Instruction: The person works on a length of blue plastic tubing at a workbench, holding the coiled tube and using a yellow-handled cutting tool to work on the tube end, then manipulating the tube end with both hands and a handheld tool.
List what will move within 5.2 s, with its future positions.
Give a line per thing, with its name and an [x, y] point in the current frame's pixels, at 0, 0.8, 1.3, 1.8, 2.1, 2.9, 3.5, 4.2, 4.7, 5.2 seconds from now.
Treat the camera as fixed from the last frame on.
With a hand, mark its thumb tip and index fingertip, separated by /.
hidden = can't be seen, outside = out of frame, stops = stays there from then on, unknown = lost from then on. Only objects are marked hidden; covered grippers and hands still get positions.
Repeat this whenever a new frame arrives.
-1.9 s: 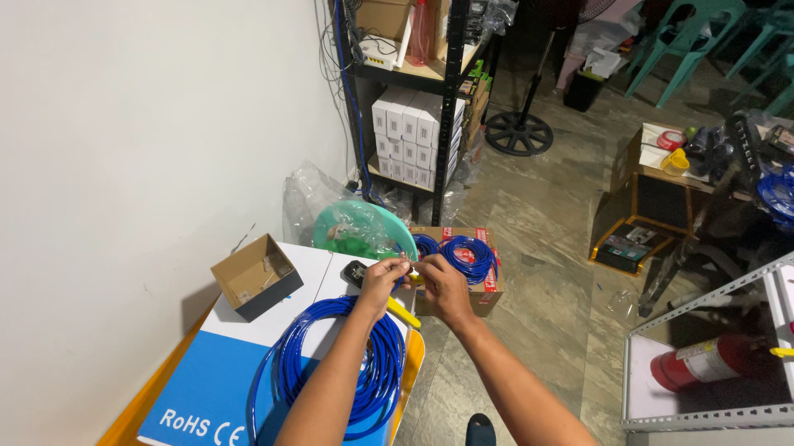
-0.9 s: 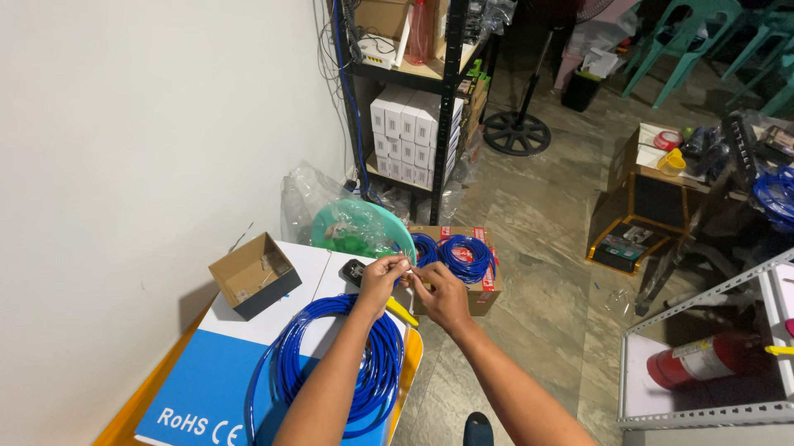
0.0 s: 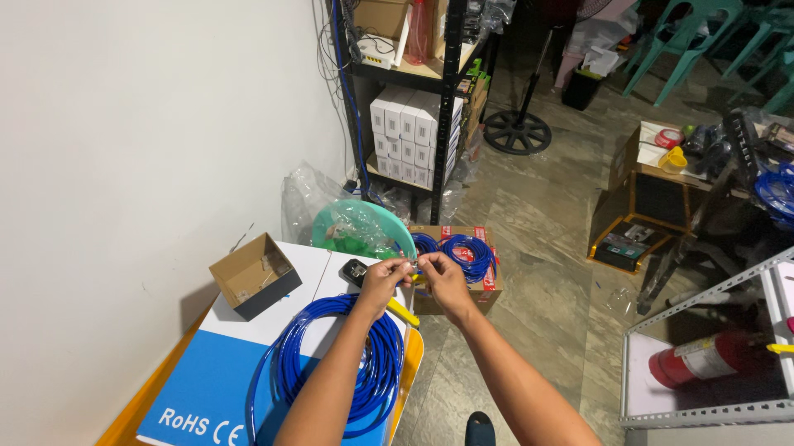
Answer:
right hand: [422, 261]/[420, 263] [417, 259]/[419, 262] [437, 252]/[437, 257] [413, 261]/[413, 258] [415, 261]/[413, 258] [413, 258]/[409, 262] [412, 260]/[412, 260] [417, 259]/[417, 261] stops

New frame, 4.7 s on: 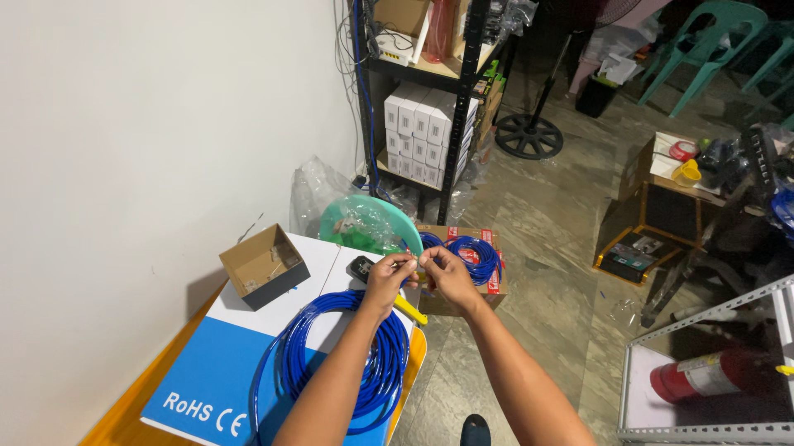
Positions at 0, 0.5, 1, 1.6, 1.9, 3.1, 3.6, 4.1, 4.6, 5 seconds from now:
small yellow-handled cutter: [421, 276] [426, 277] [425, 276] [424, 274] [422, 275] hidden hidden hidden [439, 274] [419, 277]
left hand: [413, 264]/[414, 259] [421, 268]/[420, 266] [420, 266]/[419, 267] [418, 265]/[418, 263] [418, 263]/[418, 262] [423, 270]/[421, 268] [422, 275]/[424, 272] [426, 278]/[427, 275] [419, 270]/[419, 273] [414, 267]/[417, 269]
right hand: [422, 258]/[421, 262] [426, 262]/[426, 263] [424, 263]/[425, 256] [432, 261]/[430, 252] [423, 263]/[423, 261] [428, 267]/[431, 266] [437, 277]/[434, 273] [437, 275]/[431, 270] [433, 253]/[426, 254] [423, 266]/[421, 265]

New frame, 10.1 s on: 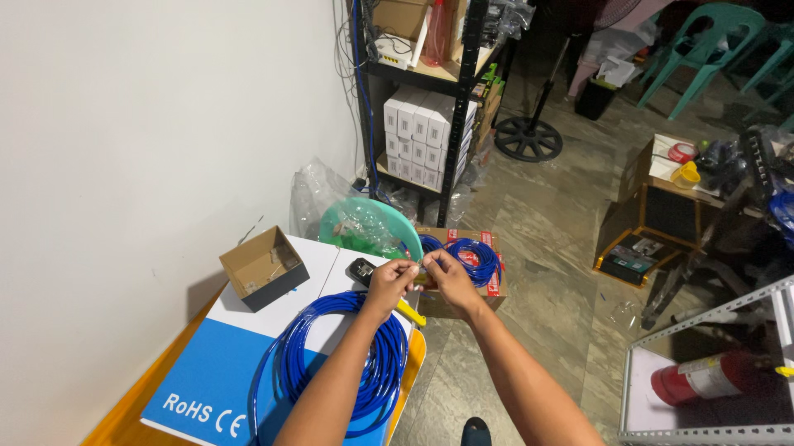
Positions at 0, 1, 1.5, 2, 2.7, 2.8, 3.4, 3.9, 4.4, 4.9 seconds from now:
right hand: [427, 259]/[424, 263] [421, 265]/[423, 265] [438, 251]/[436, 248] [423, 265]/[422, 265] [427, 269]/[425, 270] [427, 269]/[427, 272] [428, 266]/[431, 267] [429, 262]/[432, 267] [430, 263]/[432, 267] [431, 269]/[432, 275]

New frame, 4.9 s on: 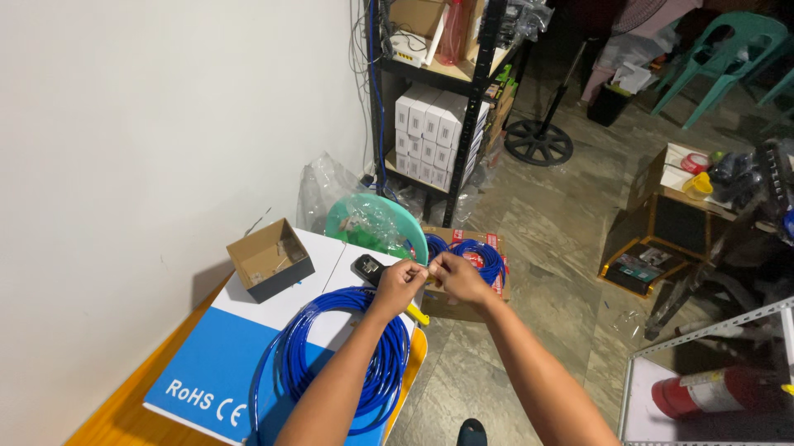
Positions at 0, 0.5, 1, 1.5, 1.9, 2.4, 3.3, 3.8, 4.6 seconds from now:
left hand: [427, 273]/[425, 275] [427, 275]/[425, 277] [420, 268]/[420, 271] [418, 266]/[419, 269] [418, 267]/[419, 271] [422, 272]/[421, 274] [422, 272]/[420, 275] [414, 267]/[414, 269] [411, 265]/[414, 265]
right hand: [435, 268]/[436, 275] [432, 268]/[433, 274] [437, 257]/[432, 263] [430, 264]/[424, 265] [427, 263]/[422, 264] [424, 262]/[424, 268] [425, 261]/[424, 266] [431, 255]/[426, 258] [420, 266]/[418, 265]

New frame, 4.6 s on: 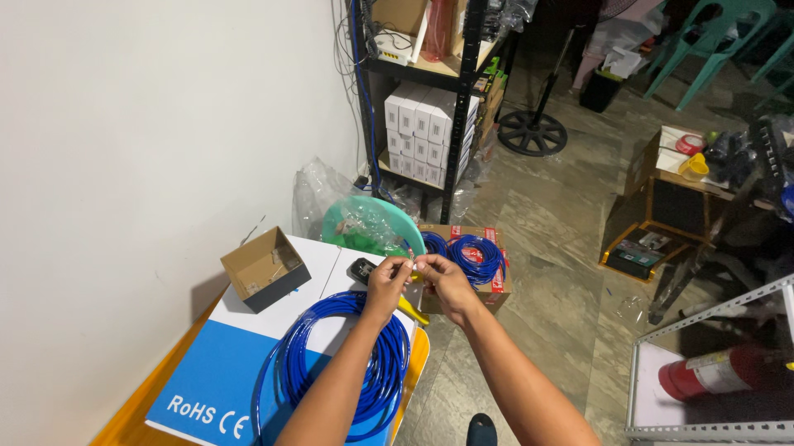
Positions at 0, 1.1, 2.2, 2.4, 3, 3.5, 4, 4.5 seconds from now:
right hand: [419, 265]/[417, 264] [422, 259]/[421, 261] [429, 260]/[427, 263] [428, 260]/[427, 263] [425, 263]/[424, 264] [424, 263]/[424, 264] [423, 267]/[425, 261] [434, 258]/[429, 255]

